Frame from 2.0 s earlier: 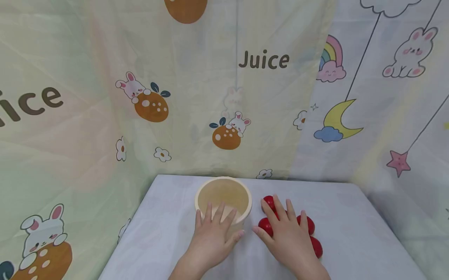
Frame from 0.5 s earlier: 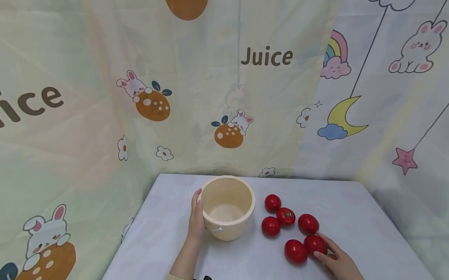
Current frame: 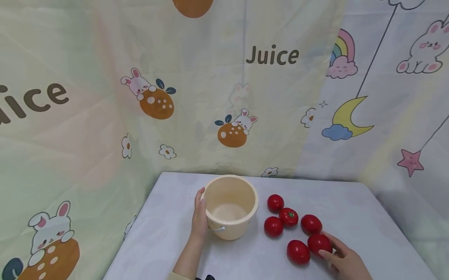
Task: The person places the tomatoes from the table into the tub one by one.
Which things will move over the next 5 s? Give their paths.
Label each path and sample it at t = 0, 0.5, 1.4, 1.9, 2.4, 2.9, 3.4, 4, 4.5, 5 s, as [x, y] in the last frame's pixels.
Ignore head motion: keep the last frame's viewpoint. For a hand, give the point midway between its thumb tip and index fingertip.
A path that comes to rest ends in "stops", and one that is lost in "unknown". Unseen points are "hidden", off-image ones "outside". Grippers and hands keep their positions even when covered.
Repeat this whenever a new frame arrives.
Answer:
red tomato: [320, 245] [307, 213] [249, 188] [227, 189] [217, 198] [229, 216] stops
right hand: [324, 244] [314, 210] [256, 187] [230, 188] [218, 198] [217, 203] [224, 190] [275, 190] [311, 208] [317, 220]

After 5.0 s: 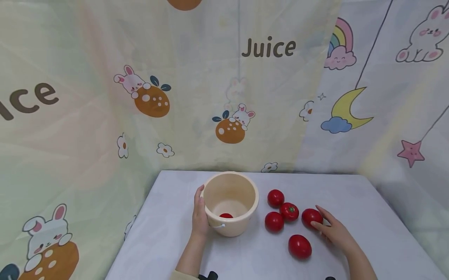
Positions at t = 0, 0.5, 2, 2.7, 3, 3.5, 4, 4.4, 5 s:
red tomato: [312, 219] [313, 218] [299, 188] [276, 181] [263, 181] [246, 181] [235, 185] [226, 190] [222, 198]
right hand: [317, 215] [317, 216] [305, 187] [279, 180] [266, 180] [248, 180] [235, 184] [225, 188] [220, 199]

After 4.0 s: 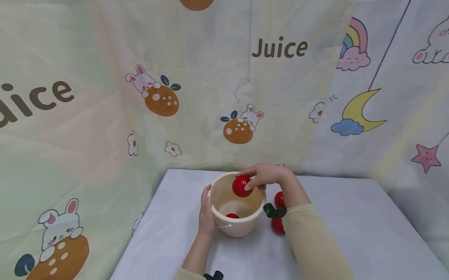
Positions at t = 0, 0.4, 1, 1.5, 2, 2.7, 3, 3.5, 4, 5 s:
red tomato: [242, 186] [234, 190] [229, 198] [236, 205] stops
right hand: [242, 185] [232, 189] [227, 199] [227, 197] [230, 190] [256, 185] [274, 189] [300, 211] [310, 236] [312, 249]

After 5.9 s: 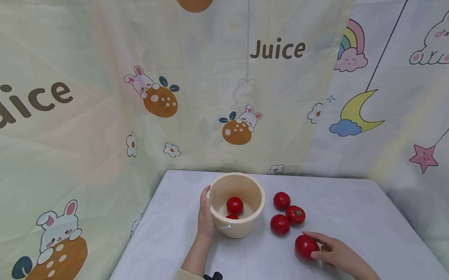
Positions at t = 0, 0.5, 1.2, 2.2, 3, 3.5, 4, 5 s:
red tomato: [307, 247] [306, 238] [298, 216] [283, 195] [260, 188] [244, 187] [232, 191] [223, 207]
right hand: [310, 247] [310, 236] [302, 215] [286, 195] [261, 187] [243, 186] [231, 190] [225, 197]

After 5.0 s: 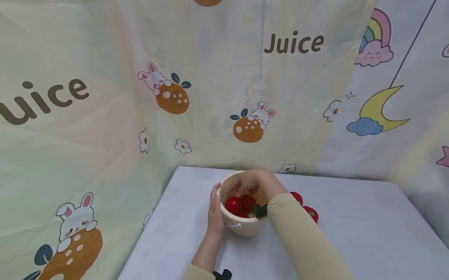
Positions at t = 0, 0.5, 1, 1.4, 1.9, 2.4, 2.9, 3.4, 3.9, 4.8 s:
red tomato with green stem: [311, 215] [311, 215] [311, 215] [311, 215] [311, 215] [311, 215] [311, 215] [308, 217] [311, 216] [308, 195]
right hand: [235, 196] [234, 187] [253, 184] [280, 185] [304, 201] [311, 210] [311, 214] [311, 215] [315, 214] [314, 194]

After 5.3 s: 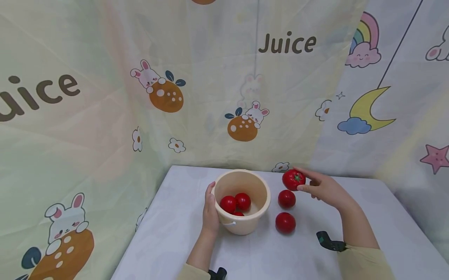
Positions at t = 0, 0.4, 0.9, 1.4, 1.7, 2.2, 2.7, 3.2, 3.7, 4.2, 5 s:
red tomato with green stem: [294, 180] [279, 173] [262, 173] [249, 178] [243, 182] [236, 188] [237, 205] [250, 208] stops
right hand: [298, 178] [284, 172] [266, 172] [250, 177] [243, 180] [236, 186] [232, 192] [233, 187] [246, 178] [273, 177] [290, 189]

